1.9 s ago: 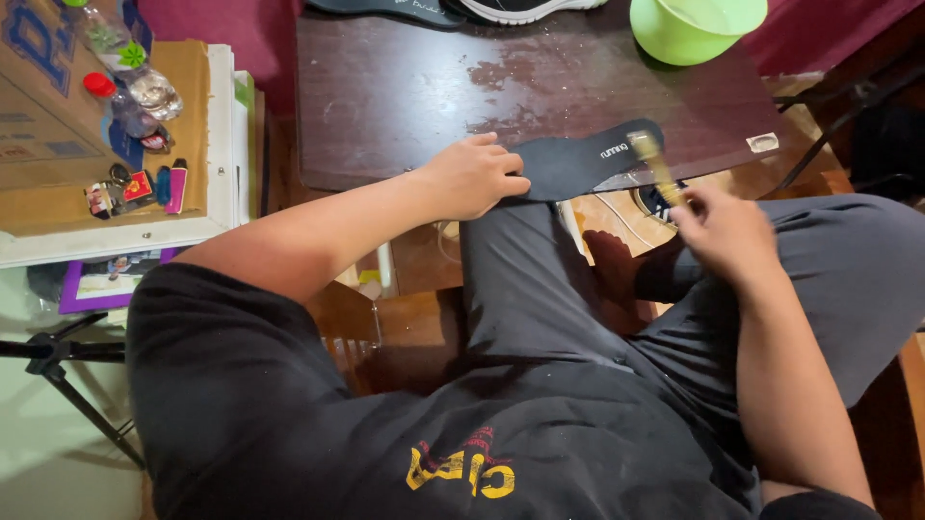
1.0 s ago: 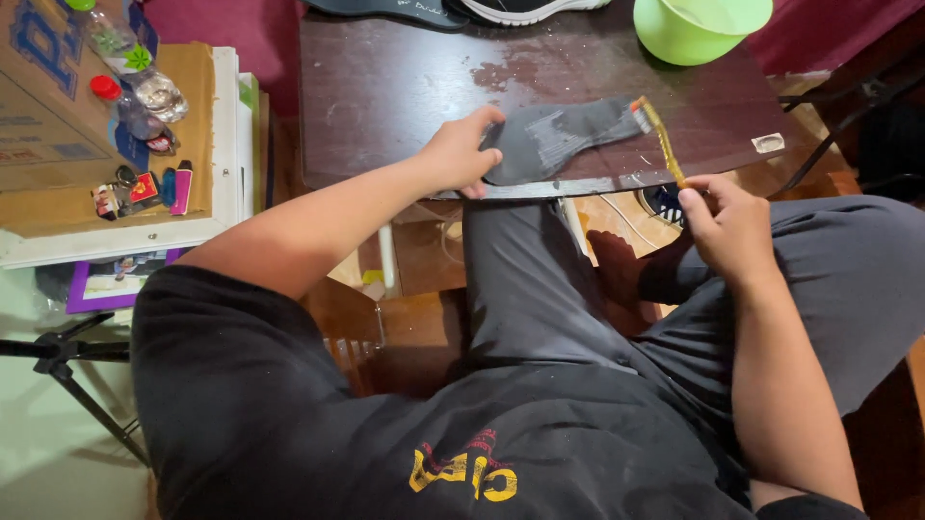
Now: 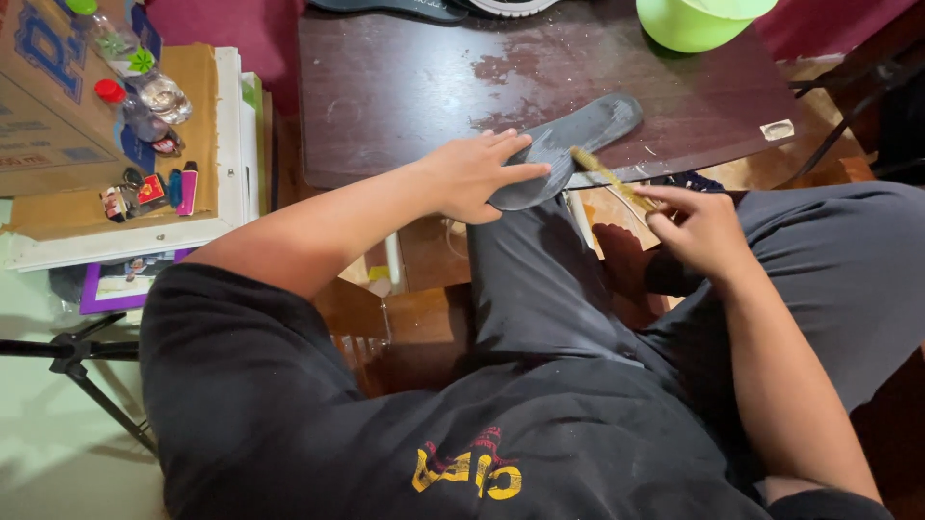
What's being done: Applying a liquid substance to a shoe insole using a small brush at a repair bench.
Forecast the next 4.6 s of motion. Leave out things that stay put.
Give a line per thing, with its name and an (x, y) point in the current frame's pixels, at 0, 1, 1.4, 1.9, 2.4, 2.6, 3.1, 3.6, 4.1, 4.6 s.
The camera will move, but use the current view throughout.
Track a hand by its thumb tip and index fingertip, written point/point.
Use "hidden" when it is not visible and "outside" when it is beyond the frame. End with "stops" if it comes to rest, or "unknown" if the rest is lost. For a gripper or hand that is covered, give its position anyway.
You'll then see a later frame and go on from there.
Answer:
yellow toothbrush: (622, 188) (624, 183) (664, 160) (667, 161) (659, 151) (661, 146) (660, 141) (651, 137) (653, 130) (643, 164)
right hand: (668, 211)/(646, 186) (667, 202)/(645, 183) (676, 194)/(658, 178) (676, 193)/(661, 176) (672, 183)/(656, 165) (678, 183)/(657, 162) (672, 169)/(658, 151) (657, 164)/(654, 149) (663, 159)/(660, 143) (663, 188)/(660, 171)

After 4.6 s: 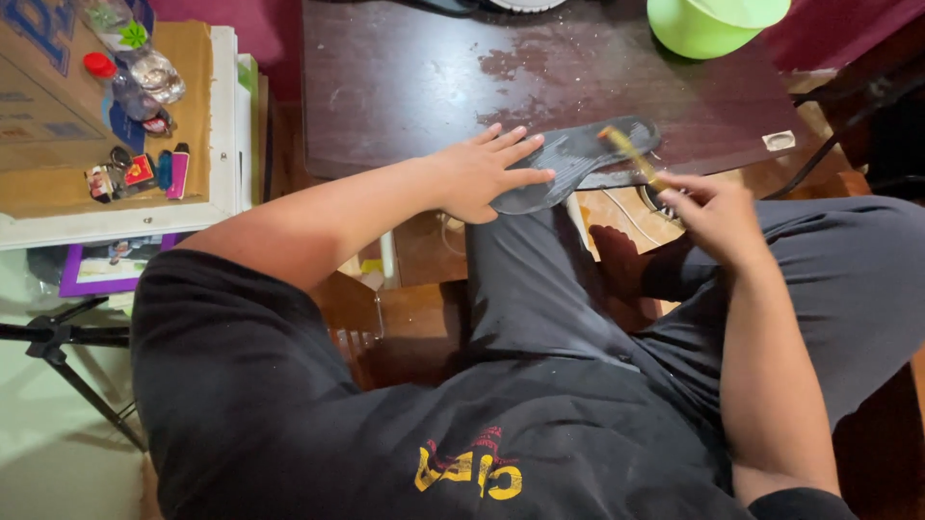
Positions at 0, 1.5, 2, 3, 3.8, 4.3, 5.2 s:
yellow toothbrush: (646, 169) (643, 169) (627, 162) (617, 149) (602, 148) (701, 36) outside
left hand: (493, 209)/(553, 176) (511, 227)/(554, 174) (512, 209)/(546, 168) (513, 209)/(547, 166) (519, 199)/(528, 163) (522, 207)/(530, 166) (524, 221)/(539, 163)
right hand: (665, 193)/(663, 176) (653, 200)/(648, 185) (639, 196)/(631, 178) (625, 173)/(620, 155) (613, 179)/(603, 162) (727, 78)/(718, 59) outside

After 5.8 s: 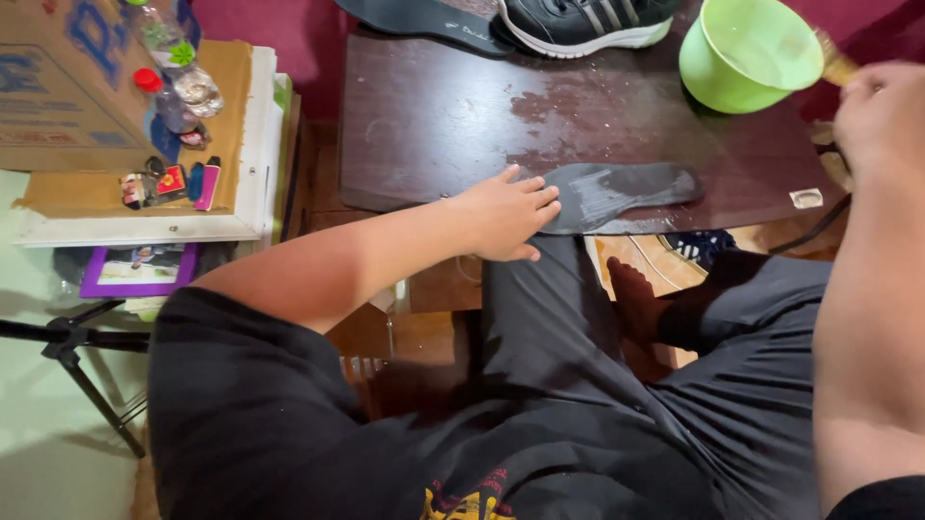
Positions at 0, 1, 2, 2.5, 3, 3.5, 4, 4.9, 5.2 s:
dark gray shoe insole: (607, 194) (622, 192) (626, 192) (626, 191) (626, 193) (629, 193) (627, 194) (620, 199) (622, 203)
yellow toothbrush: (843, 69) (633, 252) (614, 263) (616, 261) (648, 238) (661, 209) (631, 206) (620, 214) (651, 208)
right hand: (858, 80)/(848, 84) (661, 292)/(655, 264) (639, 302)/(635, 275) (634, 303)/(630, 279) (652, 287)/(649, 260) (682, 248)/(665, 228) (654, 238)/(642, 215) (659, 239)/(648, 223) (684, 235)/(671, 218)

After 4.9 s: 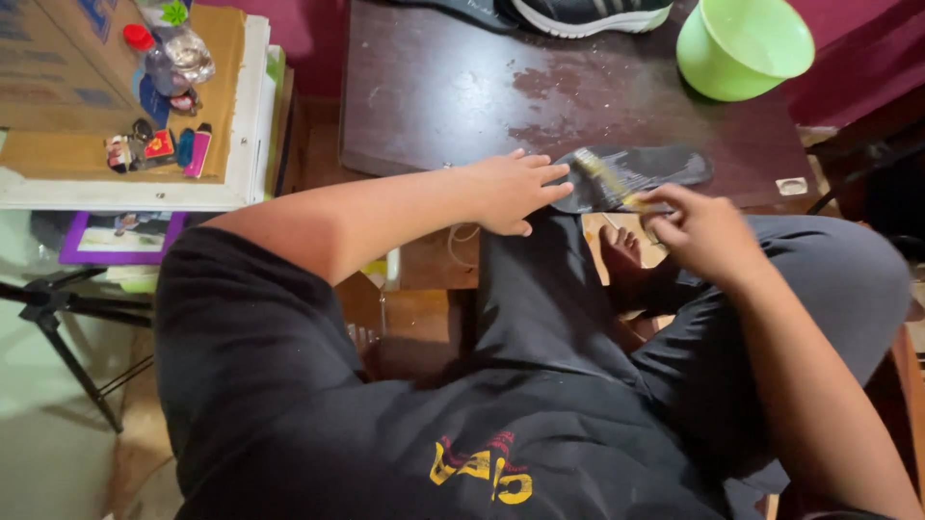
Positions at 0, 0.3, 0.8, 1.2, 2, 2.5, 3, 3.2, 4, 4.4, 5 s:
dark gray shoe insole: (624, 175) (626, 179) (633, 178) (635, 181) (618, 173) (603, 158) (538, 166) (529, 166) (540, 172) (545, 169) (546, 166)
yellow toothbrush: (623, 191) (654, 186) (619, 222) (662, 217) (614, 234) (625, 228) (649, 218) (633, 226) (646, 211) (618, 236) (623, 230)
left hand: (527, 233)/(572, 187) (527, 234)/(571, 187) (521, 234)/(566, 184) (524, 233)/(553, 185) (534, 216)/(563, 171) (551, 236)/(568, 200) (545, 220)/(572, 193) (550, 214)/(568, 181) (546, 219)/(557, 188) (545, 208)/(558, 191) (546, 207)/(557, 192)
right hand: (661, 215)/(650, 201) (685, 212)/(672, 197) (647, 252)/(647, 228) (661, 257)/(660, 237) (634, 273)/(628, 245) (640, 270)/(639, 239) (652, 265)/(656, 233) (640, 269)/(643, 239) (650, 255)/(646, 224) (640, 267)/(638, 240) (642, 268)/(639, 242)

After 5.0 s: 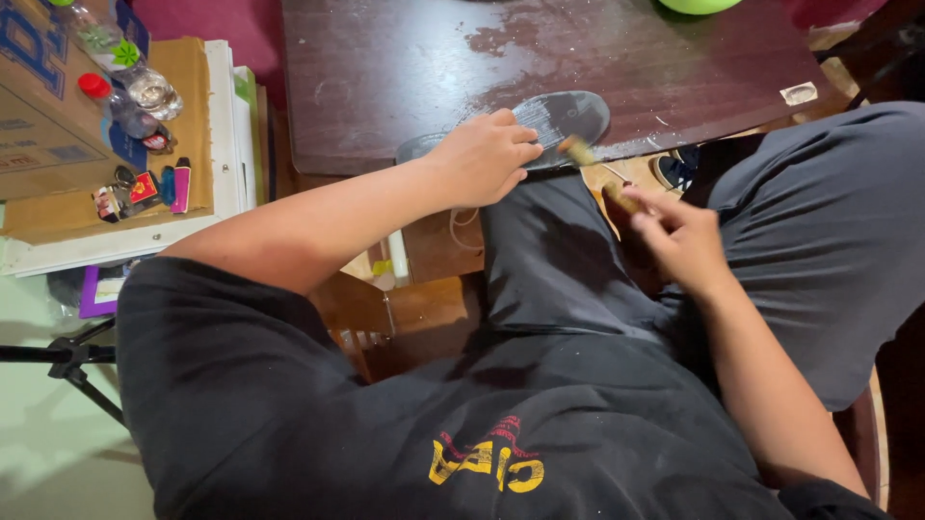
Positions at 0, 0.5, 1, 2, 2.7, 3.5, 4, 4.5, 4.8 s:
yellow toothbrush: (611, 182) (594, 203) (606, 170) (641, 124) (629, 135) (617, 116) (622, 99) (605, 103) (627, 107)
right hand: (639, 220)/(630, 192) (618, 234)/(610, 212) (623, 191)/(618, 185) (663, 141)/(651, 121) (657, 158)/(640, 131) (651, 139)/(632, 114) (639, 121)/(618, 103) (624, 113)/(607, 108) (643, 125)/(623, 114)

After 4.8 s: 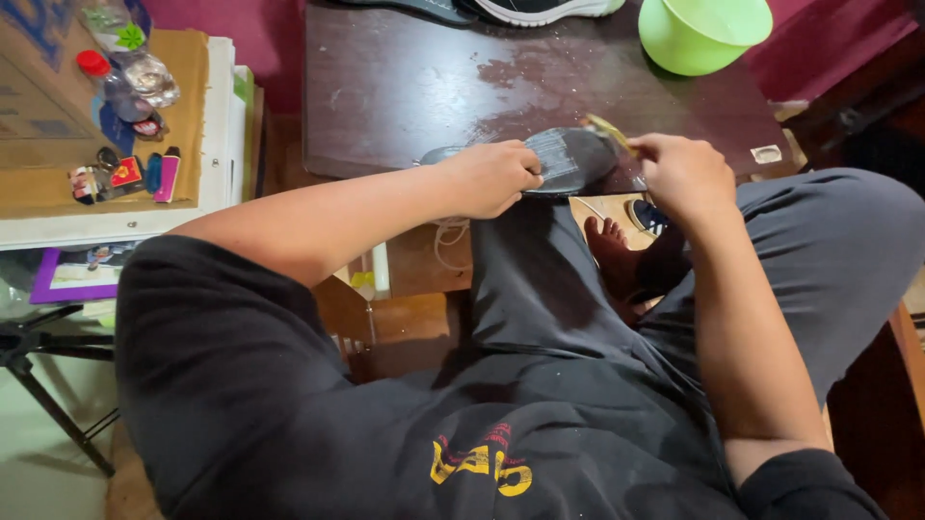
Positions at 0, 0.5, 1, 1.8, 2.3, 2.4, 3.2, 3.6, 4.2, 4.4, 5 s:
dark gray shoe insole: (530, 159) (532, 160) (548, 156) (577, 162) (592, 162) stops
yellow toothbrush: (627, 146) (626, 178) (616, 188) (599, 241) (619, 203) (640, 193) (574, 205) (585, 190) (590, 184) (631, 169) (639, 156)
left hand: (520, 196)/(528, 188) (517, 201)/(537, 185) (498, 183)/(513, 171) (511, 199)/(544, 187) (525, 205)/(538, 175) (526, 206)/(537, 167) (523, 205)/(530, 157) (523, 208)/(531, 148) (523, 204)/(525, 165) (524, 202)/(522, 175) (525, 202)/(521, 179)
right hand: (641, 164)/(622, 151) (643, 205)/(630, 181) (630, 226)/(617, 194) (640, 257)/(619, 238) (641, 230)/(635, 210) (652, 219)/(648, 202) (603, 228)/(597, 206) (604, 228)/(594, 203) (607, 214)/(596, 189) (635, 204)/(629, 184) (648, 182)/(635, 168)

